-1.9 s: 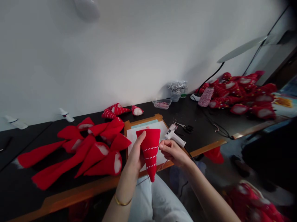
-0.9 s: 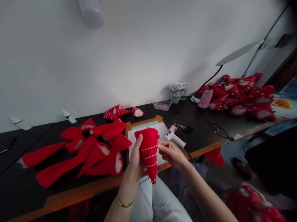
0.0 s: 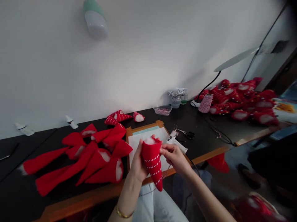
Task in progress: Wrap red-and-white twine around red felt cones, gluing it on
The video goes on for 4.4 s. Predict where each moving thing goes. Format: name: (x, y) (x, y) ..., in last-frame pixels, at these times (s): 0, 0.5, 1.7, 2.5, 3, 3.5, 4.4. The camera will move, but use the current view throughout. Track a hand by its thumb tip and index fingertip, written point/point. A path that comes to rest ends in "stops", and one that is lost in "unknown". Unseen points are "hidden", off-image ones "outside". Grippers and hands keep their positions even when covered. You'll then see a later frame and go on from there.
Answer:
red-and-white twine: (161, 153) (159, 157) (165, 147) (164, 147) (161, 151) (165, 144) (173, 161)
left hand: (143, 139)/(154, 137) (154, 144)/(146, 134) (149, 142)/(150, 137) (152, 144)/(148, 139) (148, 143)/(156, 142) (157, 152)/(155, 147) (155, 151)/(157, 152)
right hand: (158, 149)/(157, 152) (157, 154)/(163, 158) (168, 145)/(171, 155) (163, 142)/(169, 153) (159, 145)/(159, 151) (167, 142)/(167, 141) (167, 144)/(166, 142)

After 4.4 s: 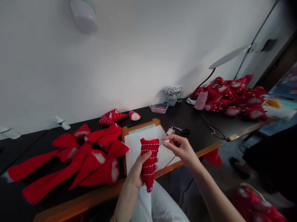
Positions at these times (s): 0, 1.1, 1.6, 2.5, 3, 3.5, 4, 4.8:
red felt cone wrapped with twine: (149, 160) (169, 149) (155, 151) (147, 154) (151, 161) stops
red-and-white twine: (170, 160) (163, 170) (167, 162) (201, 143) (175, 153) (171, 154) (169, 151) (170, 149)
black-handled scissors: (183, 131) (183, 131) (183, 131) (183, 131) (186, 130) (168, 160) (159, 156) (160, 155)
left hand: (152, 151)/(153, 151) (160, 149)/(156, 136) (150, 143)/(148, 135) (143, 143)/(142, 144) (148, 146)/(147, 148) stops
right hand: (163, 143)/(162, 141) (165, 139)/(164, 141) (160, 140)/(160, 141) (245, 141)/(233, 142) (184, 131)/(185, 131) (169, 162)/(166, 174) (158, 154)/(158, 167) (158, 155)/(159, 167)

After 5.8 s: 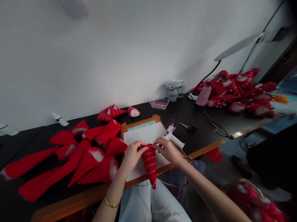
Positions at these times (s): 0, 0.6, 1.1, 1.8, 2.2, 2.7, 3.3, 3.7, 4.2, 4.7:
red felt cone wrapped with twine: (150, 162) (149, 153) (150, 151) (150, 150) (150, 150) stops
white hot glue gun: (171, 134) (171, 134) (171, 134) (171, 134) (169, 134) (179, 129) (168, 153) stops
right hand: (152, 146)/(152, 148) (151, 145)/(151, 145) (151, 152)/(149, 152) (149, 149)/(150, 148) (166, 137)/(167, 132) (176, 134)/(176, 132) (162, 160)/(162, 161) stops

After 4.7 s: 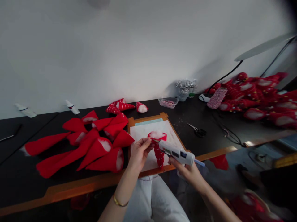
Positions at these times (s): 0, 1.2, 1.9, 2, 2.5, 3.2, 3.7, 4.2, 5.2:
white hot glue gun: (177, 153) (177, 154) (178, 154) (178, 154) (182, 151) (179, 146) (174, 144) (174, 144) (177, 144)
left hand: (153, 140)/(149, 141) (153, 139)/(150, 141) (153, 140)/(151, 141) (154, 140)/(151, 141) (155, 142)/(152, 143) (157, 135)/(156, 135) stops
right hand: (170, 159)/(169, 159) (170, 158)/(169, 159) (171, 160)/(171, 163) (171, 160)/(171, 163) (174, 157)/(175, 161) (173, 149)/(171, 155) (168, 146)/(167, 146) (167, 148)/(169, 152) (170, 147)/(169, 153)

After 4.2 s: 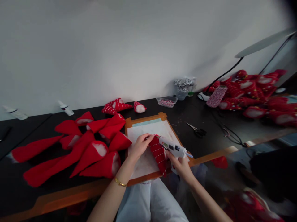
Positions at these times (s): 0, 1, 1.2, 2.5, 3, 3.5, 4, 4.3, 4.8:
white hot glue gun: (173, 147) (177, 147) (173, 147) (199, 150) (182, 150) (179, 150) stops
left hand: (154, 135)/(155, 139) (155, 137)/(155, 139) (154, 137)/(155, 139) (169, 149)/(164, 138) (159, 135)/(157, 134) (158, 134)/(157, 136) stops
right hand: (166, 151)/(168, 156) (169, 150)/(169, 156) (167, 150)/(166, 152) (190, 150)/(184, 152) (174, 152)/(171, 154) (171, 153)/(169, 153) (170, 154)/(167, 154) (169, 153)/(167, 156) (170, 153)/(169, 160)

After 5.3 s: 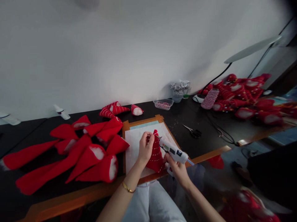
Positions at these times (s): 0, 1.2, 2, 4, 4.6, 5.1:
red felt cone wrapped with twine: (156, 155) (155, 156) (127, 100) stops
white hot glue gun: (174, 151) (174, 147) (185, 150) (175, 157) (170, 156) (170, 156)
plain red felt cone: (118, 145) (118, 145) (118, 145) (151, 148) (150, 151) (151, 151)
left hand: (153, 134)/(153, 138) (155, 136)/(154, 136) (118, 88)/(112, 84) (154, 141)/(154, 137) stops
right hand: (166, 153)/(165, 161) (168, 149)/(165, 159) (179, 151)/(177, 152) (164, 161)/(162, 159) (161, 159)/(160, 158) (160, 159)/(160, 158)

